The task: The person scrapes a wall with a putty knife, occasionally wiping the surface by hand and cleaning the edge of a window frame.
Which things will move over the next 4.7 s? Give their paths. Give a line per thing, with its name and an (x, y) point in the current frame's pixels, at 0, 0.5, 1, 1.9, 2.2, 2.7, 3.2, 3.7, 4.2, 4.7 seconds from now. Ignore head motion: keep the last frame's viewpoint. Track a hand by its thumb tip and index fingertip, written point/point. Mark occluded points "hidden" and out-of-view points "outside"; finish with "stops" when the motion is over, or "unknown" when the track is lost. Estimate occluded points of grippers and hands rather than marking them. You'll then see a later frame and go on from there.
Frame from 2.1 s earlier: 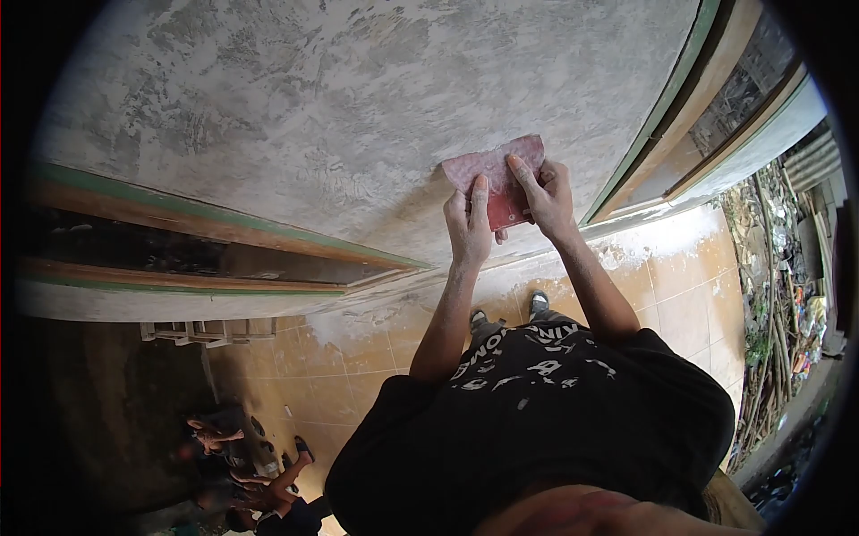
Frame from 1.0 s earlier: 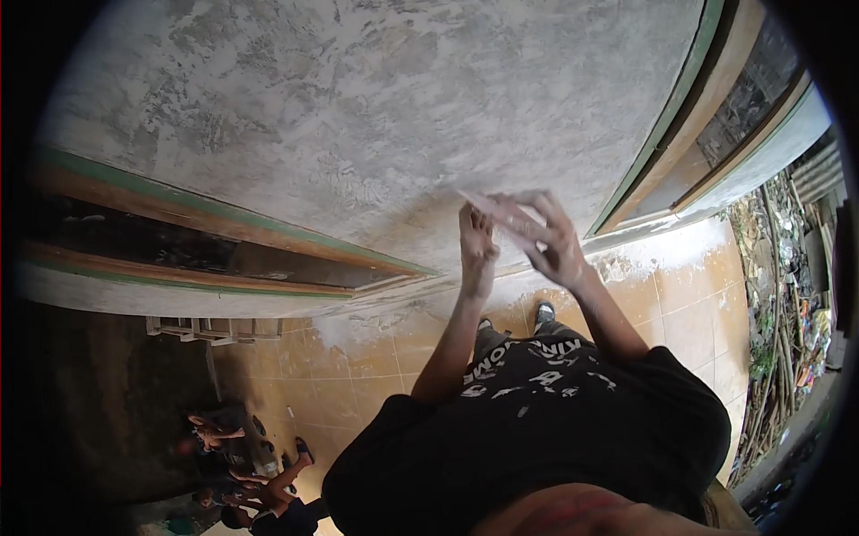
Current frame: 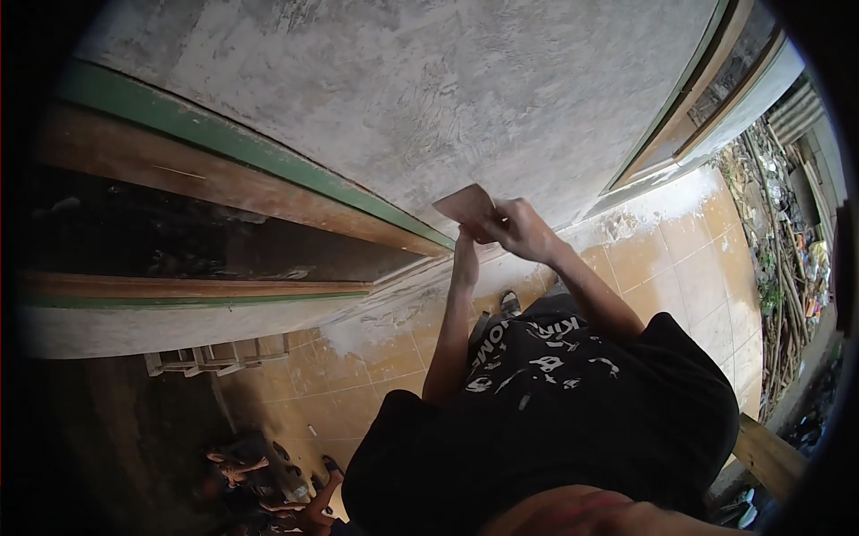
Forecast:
red plastic putty scraper: (471, 212) (504, 216) (506, 196) (503, 192) (504, 192) (504, 188) (506, 181) (528, 184) (528, 177) (528, 177)
left hand: (475, 221)/(485, 220) (499, 227)/(499, 220) (490, 192)/(499, 192) (491, 189)/(499, 193) (491, 189)/(497, 193) (491, 186)/(495, 190) (487, 181)/(492, 183) (510, 188)/(513, 186) (512, 176)/(512, 173) (512, 174)/(513, 174)
right hand: (488, 223)/(490, 219) (512, 207)/(512, 212) (515, 184)/(514, 201) (512, 180)/(515, 198) (513, 179)/(516, 199) (513, 173)/(517, 195) (515, 176)/(519, 187) (534, 183)/(537, 190) (539, 162)/(546, 189) (538, 163)/(545, 188)

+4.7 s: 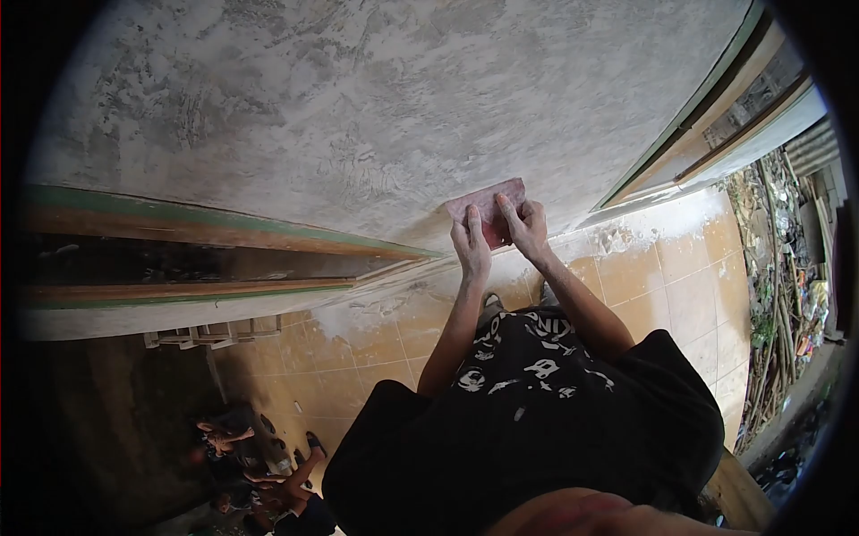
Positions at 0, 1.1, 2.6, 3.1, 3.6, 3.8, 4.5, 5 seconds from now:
red plastic putty scraper: (489, 210) (492, 204) (518, 216) (429, 255) (476, 218) (488, 200) (495, 173) (500, 174)
left hand: (471, 208)/(476, 204) (472, 202)/(477, 197) (415, 254)/(421, 244) (400, 252)/(426, 245) (465, 229)/(474, 223) (464, 203)/(479, 185) (475, 175)/(486, 182) (478, 172)/(489, 178)
right hand: (500, 197)/(507, 222) (502, 190)/(509, 217) (518, 229)/(519, 228) (440, 262)/(445, 265) (478, 245)/(485, 230) (497, 217)/(503, 206) (512, 160)/(513, 181) (517, 157)/(516, 177)

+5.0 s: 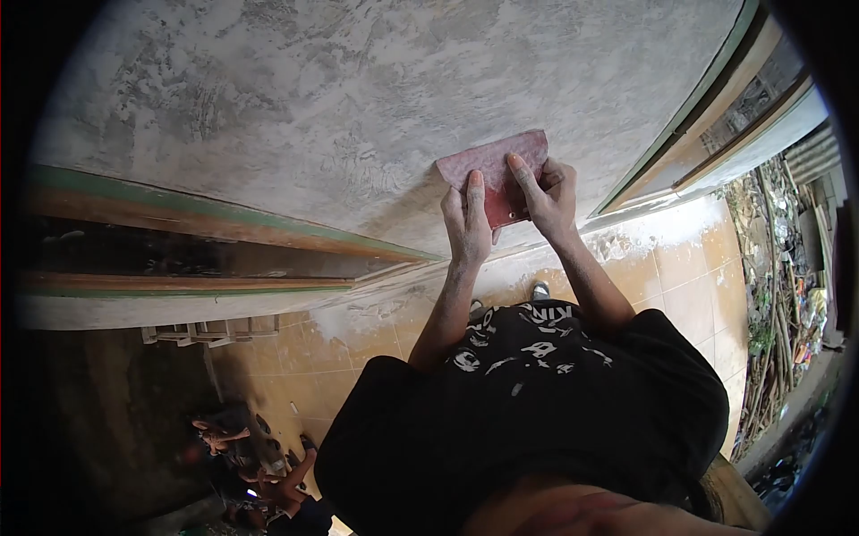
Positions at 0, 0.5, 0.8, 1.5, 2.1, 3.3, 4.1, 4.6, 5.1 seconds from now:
red plastic putty scraper: (497, 176) (462, 190) (439, 191) (421, 179) (399, 166) (360, 152) (361, 156) (364, 160) (343, 147)
left hand: (476, 173)/(486, 179) (436, 192)/(446, 186) (415, 191)/(426, 187) (389, 180)/(406, 177) (369, 169)/(388, 160) (316, 153)/(355, 166) (325, 152)/(346, 148) (316, 157)/(350, 151) (297, 148)/(335, 136)
right hand: (513, 159)/(512, 179) (480, 174)/(485, 198) (455, 171)/(463, 200) (439, 161)/(448, 193) (414, 141)/(430, 180) (373, 115)/(405, 163) (369, 115)/(403, 164) (376, 124)/(407, 165) (355, 111)/(393, 158)

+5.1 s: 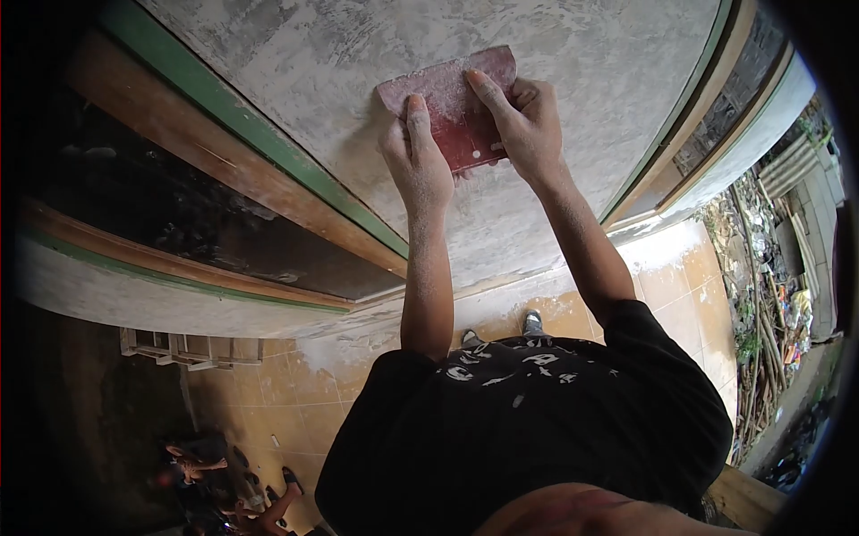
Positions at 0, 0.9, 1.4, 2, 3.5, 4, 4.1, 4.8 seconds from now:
red plastic putty scraper: (451, 109) (453, 142) (527, 216) (522, 135) (358, 225) (364, 251) (366, 256) (388, 203)
left hand: (416, 99)/(433, 105) (417, 145)/(438, 143) (525, 198)/(521, 194) (395, 217)/(393, 208) (351, 260)/(345, 230) (342, 257)/(343, 240) (346, 254)/(354, 242) (368, 204)/(380, 208)
right hand: (477, 79)/(488, 124) (480, 188)/(476, 152) (546, 238)/(542, 211) (514, 170)/(516, 143) (362, 261)/(366, 258) (365, 276)/(379, 265) (371, 254)/(379, 246) (400, 182)/(411, 212)

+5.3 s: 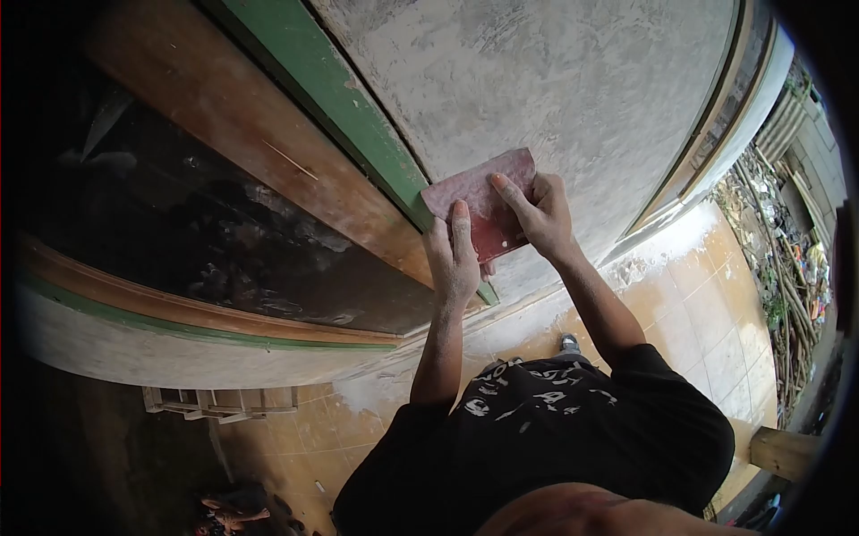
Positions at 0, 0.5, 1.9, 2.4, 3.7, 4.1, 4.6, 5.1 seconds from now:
red plastic putty scraper: (483, 204) (469, 170) (446, 107) (451, 121) (481, 155) (439, 161) (644, 34) (677, 7)
left hand: (458, 205)/(467, 215) (432, 168)/(451, 184) (392, 98)/(425, 120) (396, 100)/(425, 129) (457, 155)/(442, 127) (393, 197)/(398, 183) (441, 207)/(433, 198) (412, 209)/(408, 206)
right hand: (497, 181)/(515, 212) (481, 138)/(501, 174) (463, 58)/(477, 96) (466, 73)/(486, 114) (510, 123)/(510, 126) (469, 185)/(462, 168) (672, 23)/(683, 21) (734, 18)/(713, 9)

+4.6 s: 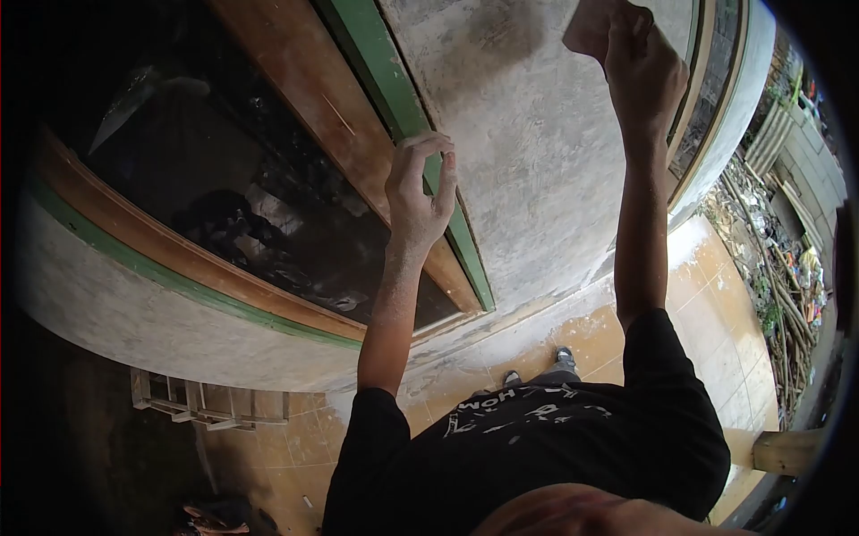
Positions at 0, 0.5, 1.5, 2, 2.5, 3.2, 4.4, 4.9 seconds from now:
red plastic putty scraper: (591, 27) (607, 3) (460, 118) (457, 102) (454, 85) (465, 104) (496, 109) (498, 104)
left hand: (452, 157)/(446, 148) (430, 153)/(427, 152) (431, 119)/(449, 132) (423, 100)/(442, 116) (412, 76)/(434, 95) (428, 96)/(444, 112) (469, 96)/(473, 141) (469, 87)/(479, 131)
right hand: (607, 15)/(618, 14) outside (487, 94)/(485, 115) (482, 69)/(479, 92) (480, 57)/(479, 80) (489, 71)/(487, 92) (518, 77)/(514, 96) (519, 70)/(514, 90)

